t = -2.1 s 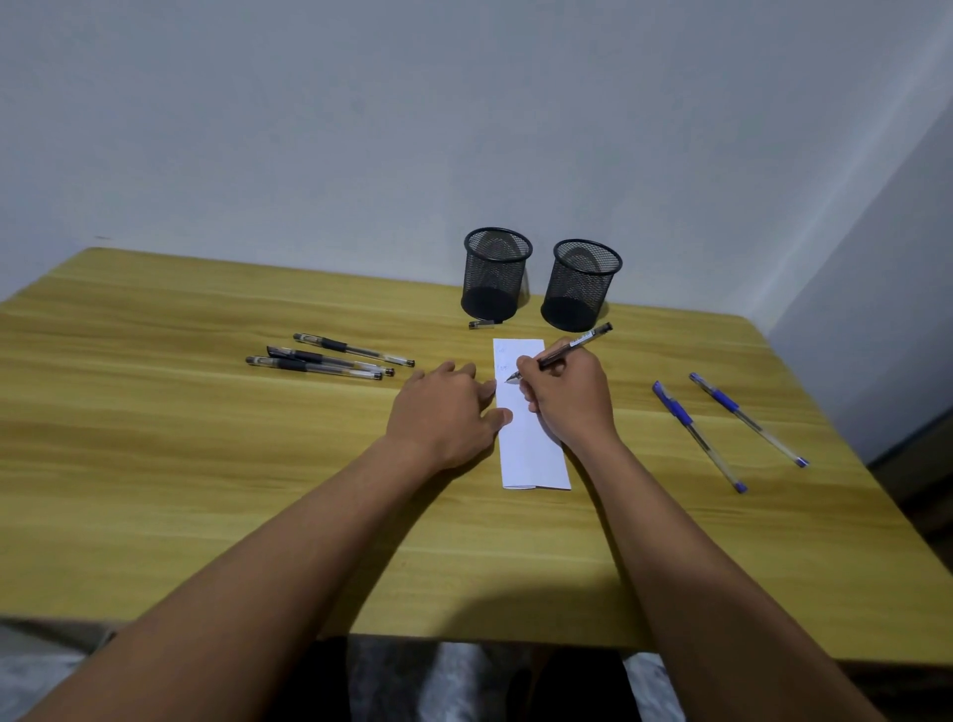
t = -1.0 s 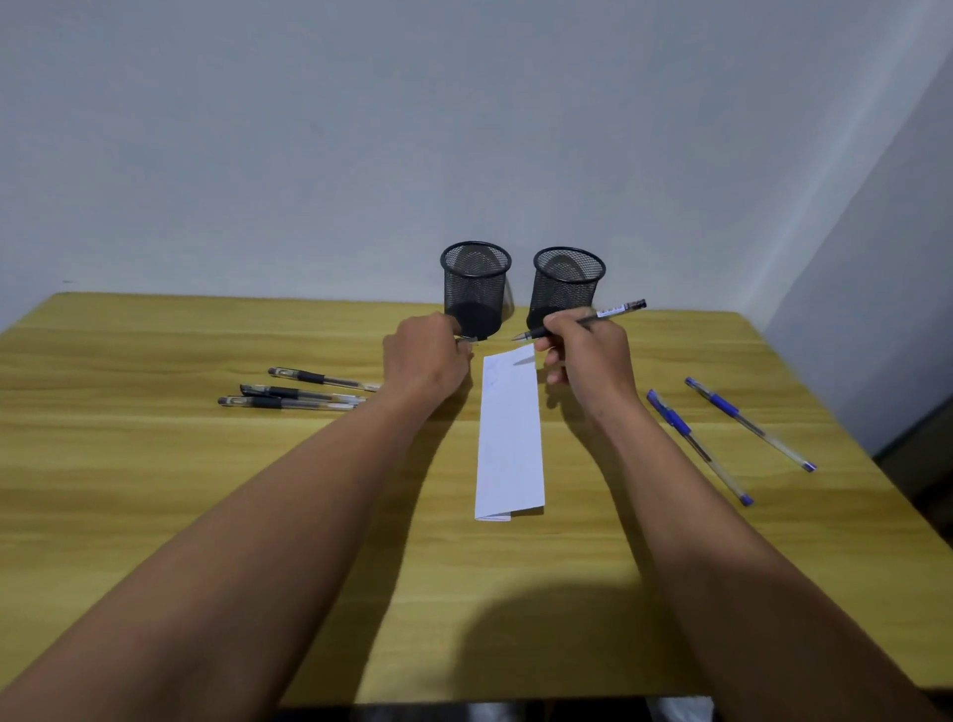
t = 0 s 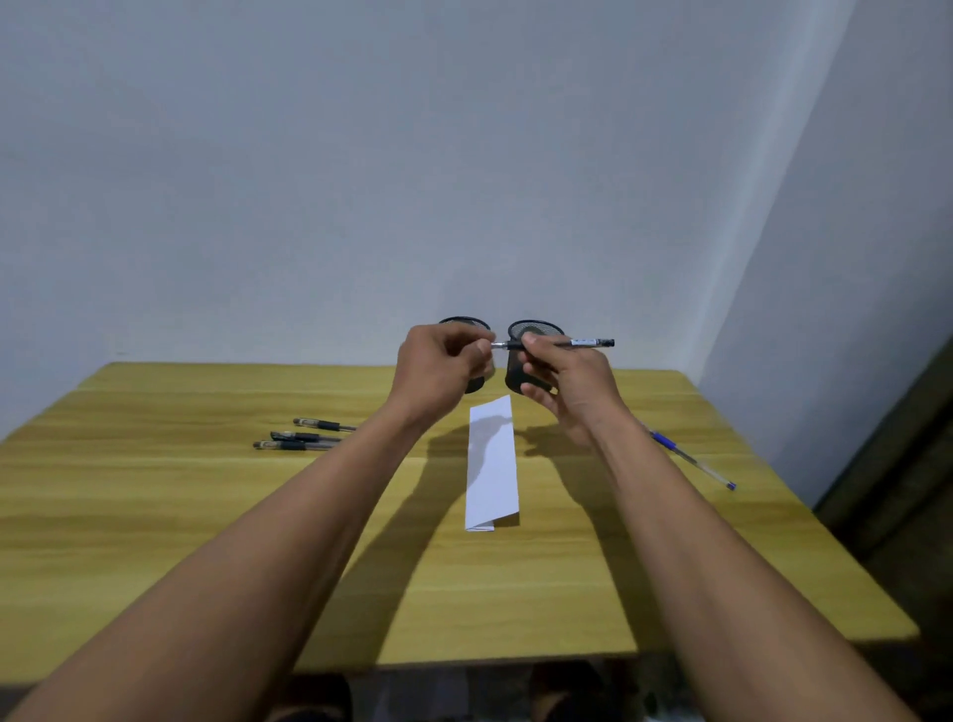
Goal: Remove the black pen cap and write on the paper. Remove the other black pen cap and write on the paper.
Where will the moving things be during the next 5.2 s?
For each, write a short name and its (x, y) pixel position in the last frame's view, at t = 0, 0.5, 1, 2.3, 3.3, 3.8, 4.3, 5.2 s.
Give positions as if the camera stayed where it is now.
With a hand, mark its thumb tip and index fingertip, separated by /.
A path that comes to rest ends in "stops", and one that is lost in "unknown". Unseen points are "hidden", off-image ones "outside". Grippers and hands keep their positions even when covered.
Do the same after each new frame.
black gel pen with white label: (552, 344) (547, 332) (564, 354) (943, 652) outside hidden hidden hidden
clear pen cap with black clip: (490, 345) (492, 333) (513, 342) (893, 599) hidden hidden hidden hidden
left hand: (482, 346)/(489, 344) (474, 331)/(486, 334) (499, 333)/(506, 331) (876, 590)/(854, 536) (885, 596)/(868, 537) (857, 535)/(815, 524) (511, 398)/(490, 408) (309, 420)/(321, 418)
right hand: (522, 337)/(522, 343) (558, 331)/(564, 328) (565, 357)/(562, 351) outside/(952, 658) outside outside (604, 394)/(605, 378) (395, 427)/(389, 433)

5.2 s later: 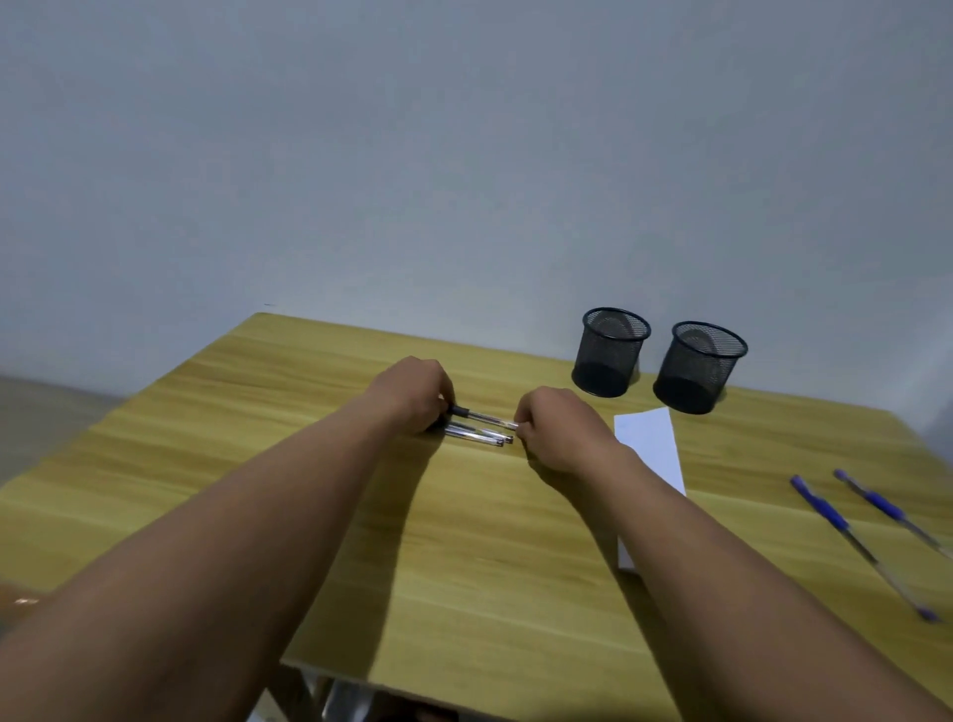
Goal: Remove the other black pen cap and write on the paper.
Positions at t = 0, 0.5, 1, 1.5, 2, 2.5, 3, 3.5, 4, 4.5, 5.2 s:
black gel pen: (476, 415) (578, 354) (726, 367) (714, 388) (690, 436) (714, 438) (709, 435) (701, 440) (707, 442) (715, 437) (757, 401)
clear pen cap with black clip: hidden (520, 348) (628, 360) (573, 381) (593, 405) stops
folded white paper: (652, 462) (652, 462) (652, 462) (652, 462) (652, 462) (667, 505) (672, 506) (673, 507) (681, 510) (687, 510) (741, 517)
left hand: (440, 399)/(451, 399) (517, 351)/(524, 345) (612, 369)/(619, 348) (557, 383)/(565, 373) (585, 406)/(586, 401) (638, 476)/(612, 449) (644, 495)/(623, 459) (642, 494)/(624, 462) (642, 495)/(625, 462) (640, 491)/(624, 464) (578, 406)/(579, 400)
right hand: (532, 422)/(522, 428) (580, 353)/(582, 348) (663, 351)/(658, 363) (667, 382)/(657, 384) (653, 430)/(639, 437) (670, 428)/(655, 433) (655, 434)/(660, 447) (649, 435)/(654, 451) (658, 440)/(663, 455) (665, 434)/(665, 449) (702, 396)/(700, 407)

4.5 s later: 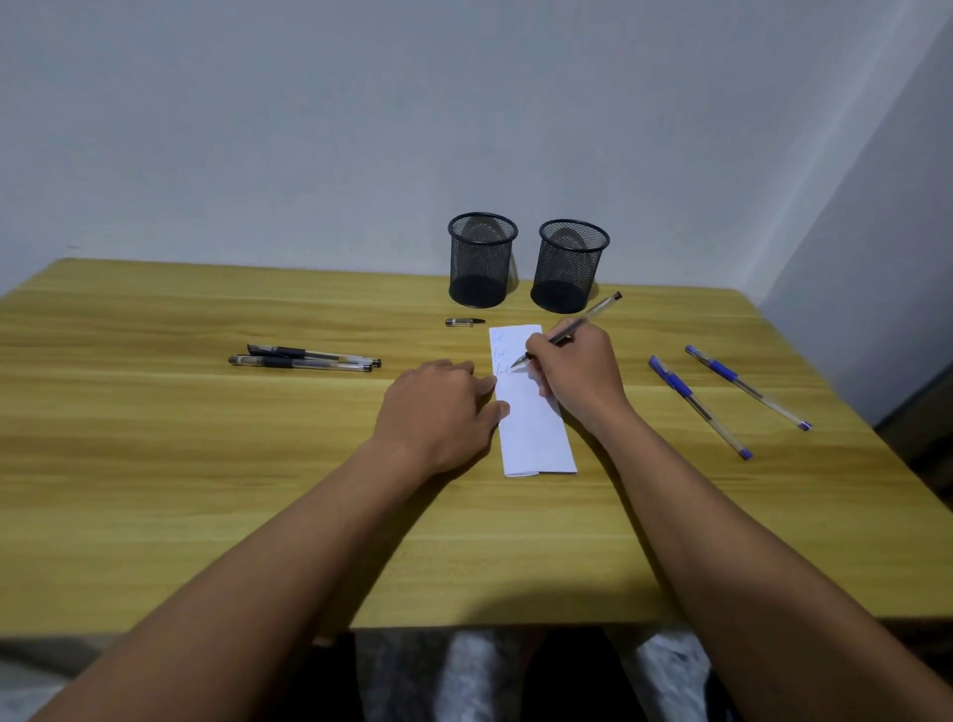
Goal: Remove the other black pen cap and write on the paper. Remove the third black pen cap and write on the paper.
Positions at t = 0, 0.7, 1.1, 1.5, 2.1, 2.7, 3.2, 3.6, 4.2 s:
black gel pen: (566, 330) (590, 288) (586, 276) (622, 238) (625, 228) (597, 278) (682, 379) (669, 407) (665, 388)
clear pen cap with black clip: (465, 322) (470, 323) (491, 292) (523, 248) (540, 235) (530, 256) (633, 340) (643, 371) (647, 370)
left hand: (506, 395)/(495, 372) (452, 322)/(454, 317) (478, 299)/(480, 286) (510, 261)/(510, 246) (527, 241)/(529, 234) (518, 253)/(526, 246) (613, 367)/(583, 326) (619, 424)/(593, 377) (593, 385)/(579, 345)
right hand: (533, 337)/(535, 352) (561, 293)/(557, 304) (557, 276)/(558, 279) (596, 235)/(602, 237) (582, 227)/(586, 229) (603, 285)/(599, 281) (692, 380)/(680, 392) (680, 409)/(681, 427) (675, 382)/(687, 378)

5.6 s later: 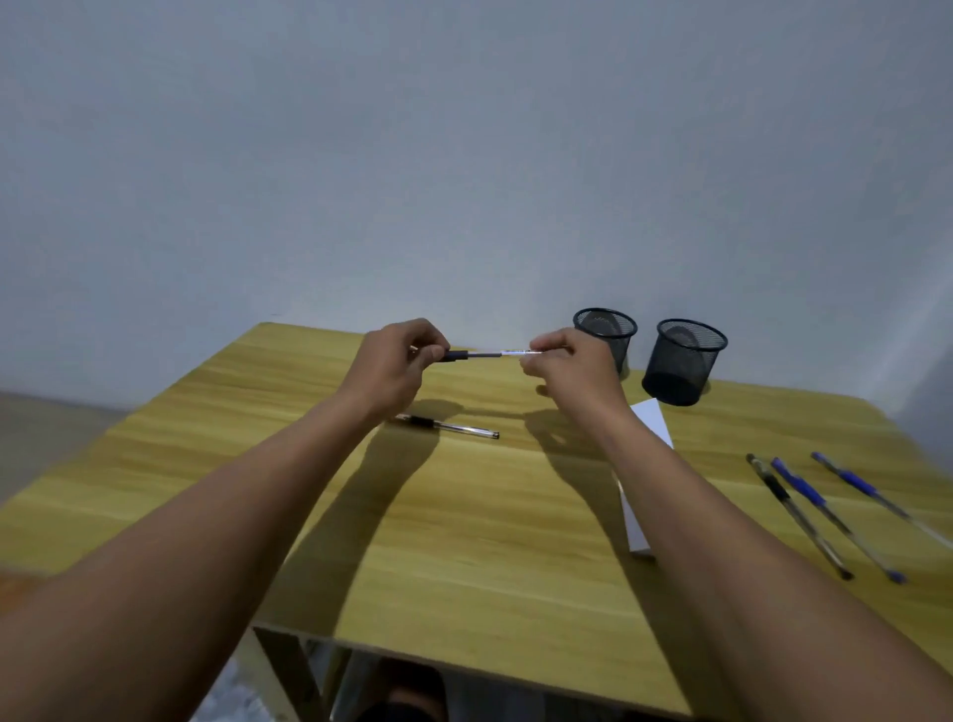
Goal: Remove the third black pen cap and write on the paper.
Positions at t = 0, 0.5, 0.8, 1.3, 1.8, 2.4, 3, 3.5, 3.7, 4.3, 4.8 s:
black gel pen with white label: (491, 354) (622, 351) (647, 359) (670, 354) (664, 356) (677, 388) (680, 421) (699, 422) (705, 422) (688, 441) (696, 445)
clear pen cap with black clip: (438, 356) (542, 346) (565, 351) (581, 350) (581, 351) (576, 384) (596, 413) stops
folded white paper: (640, 476) (640, 476) (640, 476) (640, 476) (640, 476) (640, 476) (640, 476) (672, 492) (669, 489) (661, 493) (661, 494)
left hand: (438, 346)/(445, 351) (544, 357)/(547, 339) (561, 346)/(568, 350) (571, 337)/(574, 363) (570, 340)/(571, 360) (563, 383)/(566, 376) (586, 404)/(587, 396) (643, 491)/(603, 493) (647, 501)/(617, 482) (641, 500)/(620, 469) (642, 500)/(620, 472)
right hand: (527, 359)/(530, 349) (572, 338)/(570, 342) (592, 341)/(586, 352) (611, 338)/(609, 351) (608, 344)/(606, 354) (637, 382)/(630, 393) (638, 427)/(633, 432) (655, 417)/(641, 422) (648, 421)/(643, 433) (632, 443)/(639, 459) (638, 447)/(645, 460)

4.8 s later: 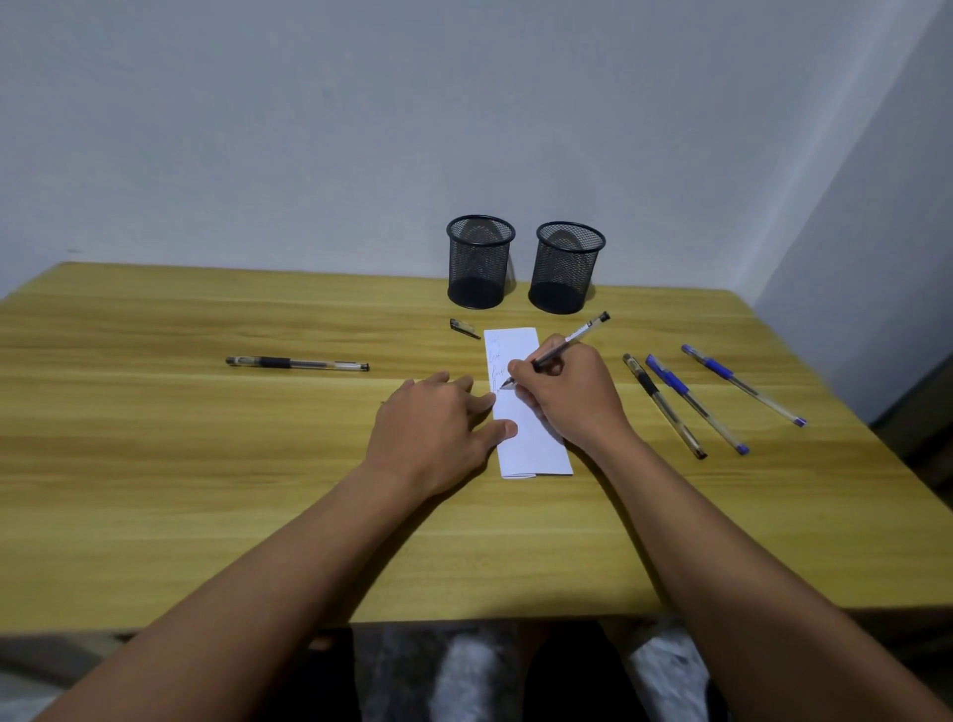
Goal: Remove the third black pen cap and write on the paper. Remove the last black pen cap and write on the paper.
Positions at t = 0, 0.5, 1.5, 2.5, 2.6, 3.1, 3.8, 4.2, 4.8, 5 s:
black gel pen with white label: (555, 351) (561, 349) (572, 286) (617, 240) (616, 239) (601, 259) (603, 317) (635, 380) (626, 390) (625, 381)
clear pen cap with black clip: (465, 327) (465, 327) (470, 327) (529, 250) (536, 247) (530, 260) (550, 288) (603, 346) (608, 363) (612, 366)
left hand: (512, 416)/(496, 390) (514, 414)/(494, 385) (449, 322)/(456, 319) (522, 256)/(526, 245) (525, 249)/(528, 245) (512, 259)/(523, 254) (538, 276)/(554, 279) (547, 355)/(548, 343) (553, 397)/(534, 385) (555, 384)/(544, 372)
right hand: (513, 361)/(520, 374) (523, 364)/(529, 373) (541, 287)/(535, 300) (580, 234)/(586, 237) (576, 233)/(585, 235) (560, 254)/(565, 253) (608, 329)/(602, 311) (653, 392)/(637, 395) (639, 391)/(644, 384) (630, 373)/(641, 367)

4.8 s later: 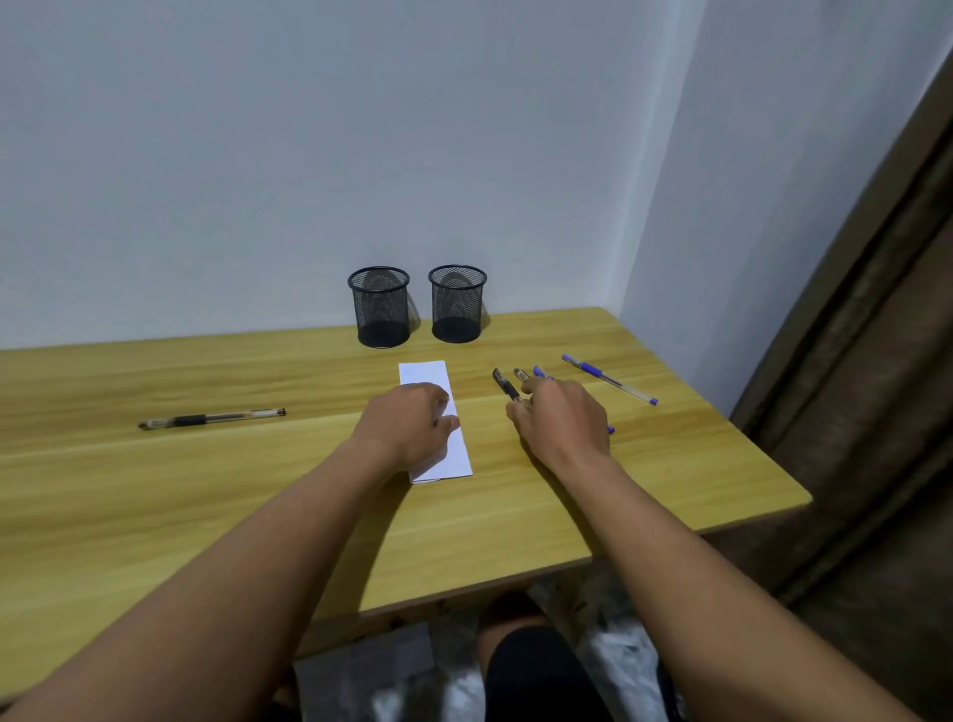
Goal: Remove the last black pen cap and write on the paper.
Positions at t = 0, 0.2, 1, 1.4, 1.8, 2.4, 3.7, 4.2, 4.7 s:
black gel pen: (213, 418) (213, 418) (216, 414) (240, 374) (329, 324) (382, 299) (417, 360) (425, 355) (429, 358)
clear pen cap with black clip: (153, 424) (153, 424) (182, 397) (197, 382) (285, 338) (323, 308) (352, 357) stops
folded white paper: (442, 421) (442, 421) (442, 421) (442, 421) (442, 421) (442, 421) (442, 421) (422, 424) (413, 420)
left hand: (453, 411)/(439, 405) (453, 399)/(446, 392) (189, 416)/(203, 412) (213, 382)/(213, 376) (297, 341)/(290, 318) (334, 321)/(334, 301) (341, 355)/(339, 339) (405, 436)/(383, 412) (398, 434)/(381, 401)
right hand: (521, 394)/(528, 389) (509, 380)/(521, 375) (280, 402)/(284, 399) (292, 366)/(289, 366) (319, 325)/(314, 326) (362, 299)/(360, 307) (406, 360)/(397, 367) (410, 357)/(399, 360) (402, 367)/(400, 373)

